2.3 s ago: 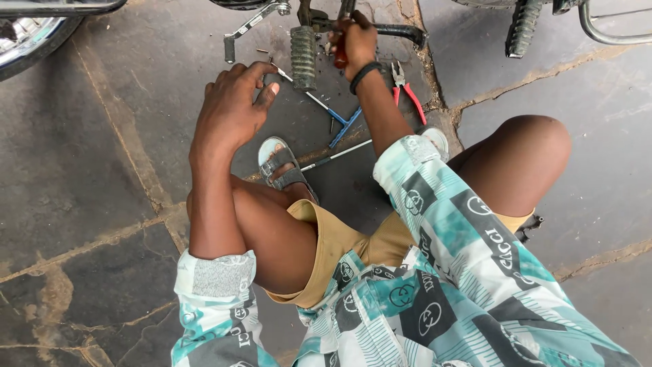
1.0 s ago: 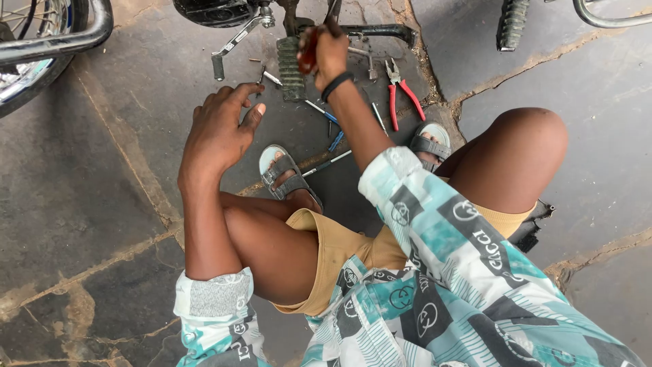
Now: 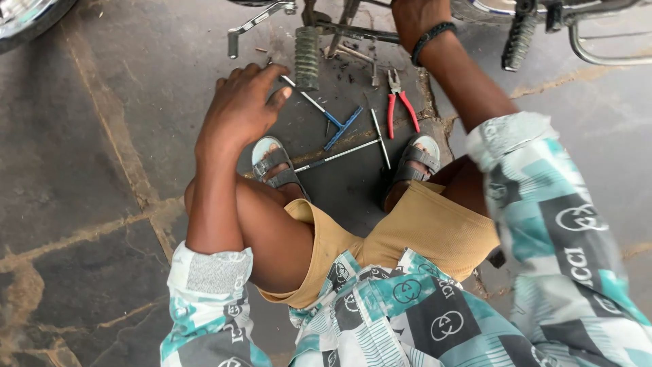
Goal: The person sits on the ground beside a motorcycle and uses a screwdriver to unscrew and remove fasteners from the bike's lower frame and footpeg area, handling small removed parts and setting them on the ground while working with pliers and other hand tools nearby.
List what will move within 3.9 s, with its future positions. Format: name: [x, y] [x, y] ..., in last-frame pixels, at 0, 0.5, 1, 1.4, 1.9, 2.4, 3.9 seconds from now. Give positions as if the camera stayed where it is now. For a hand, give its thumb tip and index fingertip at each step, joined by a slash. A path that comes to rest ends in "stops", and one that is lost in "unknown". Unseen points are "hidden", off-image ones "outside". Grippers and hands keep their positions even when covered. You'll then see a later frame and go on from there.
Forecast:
orange-handled screwdriver: hidden hidden hidden [354, 58] [340, 41] [355, 45] [367, 23]
left hand: [288, 92]/[286, 72] [291, 100]/[286, 80] [279, 94]/[276, 75] [292, 100]/[286, 82] [288, 110]/[282, 92] stops
right hand: [408, 18]/[406, 11] [364, 20]/[366, 22] [406, 22]/[404, 23] [363, 70]/[360, 50] [345, 58]/[343, 37] [359, 62]/[360, 41] [365, 43]/[375, 19]

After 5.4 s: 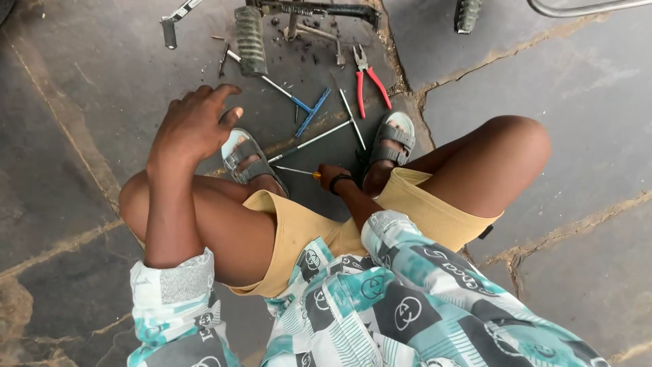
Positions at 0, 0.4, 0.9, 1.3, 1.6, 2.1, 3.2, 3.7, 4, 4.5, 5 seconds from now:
orange-handled screwdriver: [312, 174] [314, 180] [314, 180] [314, 180] [314, 180] [314, 180] hidden [329, 181] [348, 161] [393, 184] [376, 177]
grey metal sprocket cover: [485, 231] [485, 231] [485, 231] [543, 190] [510, 176] [629, 139] [251, 135] [258, 117] [246, 125] [300, 111] [330, 110]
left hand: [239, 113]/[233, 92] [222, 126]/[218, 105] unknown
right hand: [320, 178]/[321, 172] [319, 174]/[320, 169] [491, 185]/[481, 171] [476, 186]/[484, 196] [471, 181]/[473, 184] [576, 171]/[580, 183] [332, 205]/[331, 197] [335, 184]/[330, 177] [352, 175]/[348, 158] [406, 209]/[400, 184] [392, 198]/[381, 178]

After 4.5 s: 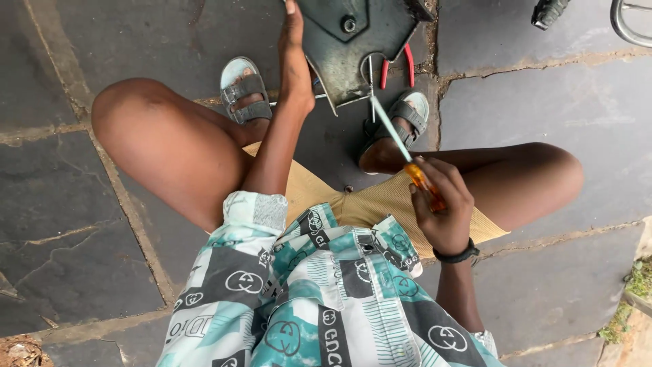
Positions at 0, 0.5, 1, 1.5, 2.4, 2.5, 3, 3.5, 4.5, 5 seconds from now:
orange-handled screwdriver: [406, 157] [393, 144] [393, 141] [393, 127] [307, 41] [278, 12] outside [321, 56] [324, 48] [324, 49]
grey metal sprocket cover: [351, 36] [383, 47] [380, 44] [368, 40] outside outside outside outside outside outside
left hand: [291, 18]/[287, 2] [321, 28]/[323, 14] [329, 26]/[331, 4] [330, 27]/outside outside outside outside outside outside outside
right hand: [412, 187]/[418, 159] [405, 171]/[404, 147] [402, 168]/[404, 146] [402, 154]/[405, 129] [268, 75]/[288, 62] [244, 52]/[265, 40] [235, 23]/[250, 19] [325, 96]/[328, 49] [326, 77]/[324, 41] [322, 75]/[327, 43]

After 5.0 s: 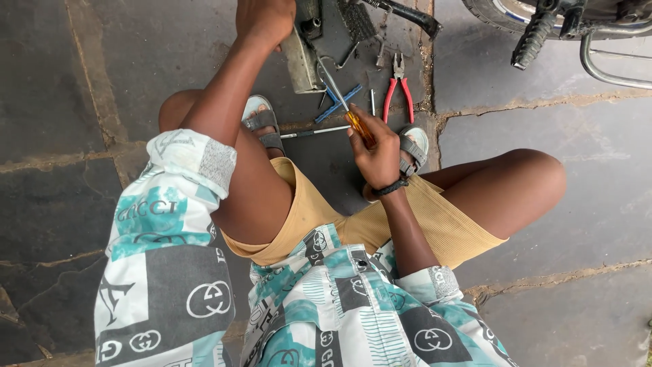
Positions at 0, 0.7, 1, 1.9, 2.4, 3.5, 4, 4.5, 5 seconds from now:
orange-handled screwdriver: [347, 110] [361, 105] [359, 97] [422, 50] [419, 87] [432, 97] [448, 112] [457, 76] [399, 40]
grey metal sprocket cover: [316, 36] [317, 33] [318, 35] [350, 15] [381, 1] [414, 2] [413, 7] [382, 64] [358, 111]
left hand: outside/[287, 26] [284, 6]/[280, 19] [295, 12]/[290, 6] [304, 12]/outside [333, 7]/outside outside outside unknown
right hand: [349, 131]/[353, 106] [364, 127]/[370, 103] [360, 125]/[366, 93] [433, 80]/[435, 43] [443, 100]/[427, 84] [438, 120]/[443, 95] [446, 136]/[459, 111] [430, 94]/[439, 101] [370, 62]/[384, 45]

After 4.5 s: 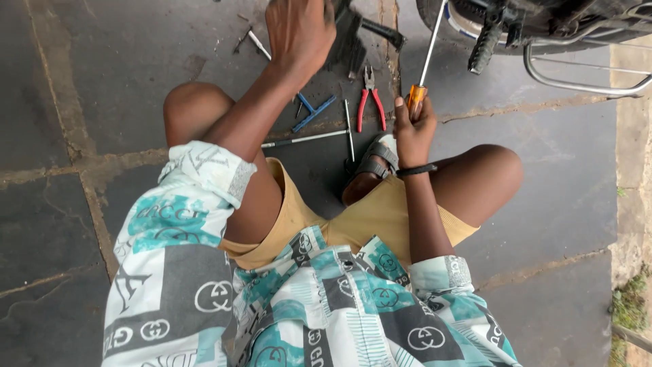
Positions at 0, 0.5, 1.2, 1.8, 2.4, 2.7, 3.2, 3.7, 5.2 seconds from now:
orange-handled screwdriver: [421, 84] [367, 52] [330, 95] [333, 156] [348, 135] [347, 147] [345, 149] [336, 143] [326, 138]
grey metal sprocket cover: [353, 74] [333, 117] [312, 139] stops
right hand: [398, 101]/[406, 107] [342, 72]/[353, 56] [320, 105]/[328, 95] [339, 166]/[338, 156] [351, 147]/[359, 132] [351, 154]/[356, 142] [346, 162]/[350, 146] [340, 152]/[339, 141] [333, 142]/[337, 139]

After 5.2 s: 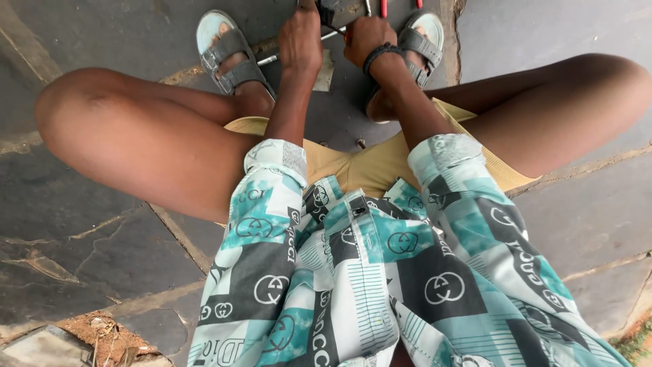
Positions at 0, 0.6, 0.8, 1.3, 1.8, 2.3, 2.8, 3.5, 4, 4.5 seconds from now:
orange-handled screwdriver: [342, 33] [348, 38] [354, 32] [355, 47] [340, 40] [347, 43] [348, 33] [356, 32] [362, 64] [351, 59]
grey metal sprocket cover: [325, 41] [325, 42] [323, 45] [320, 42] [321, 44] [319, 42] [319, 43] [320, 43] [320, 53] [321, 54]
left hand: [307, 23]/outside [305, 25]/[306, 12] [306, 29]/[302, 10] [300, 29]/outside [303, 33]/outside [301, 30]/outside [302, 27]/outside [302, 24]/[305, 22] [307, 36]/[304, 28] [306, 36]/[301, 27]
right hand: [352, 38]/[357, 31] [358, 44]/[364, 36] [362, 46]/[365, 41] [364, 55]/[367, 44] [347, 51]/[349, 46] [358, 55]/[356, 46] [360, 49]/[358, 42] [363, 38]/[362, 29] [361, 70]/[372, 64] [358, 72]/[359, 65]

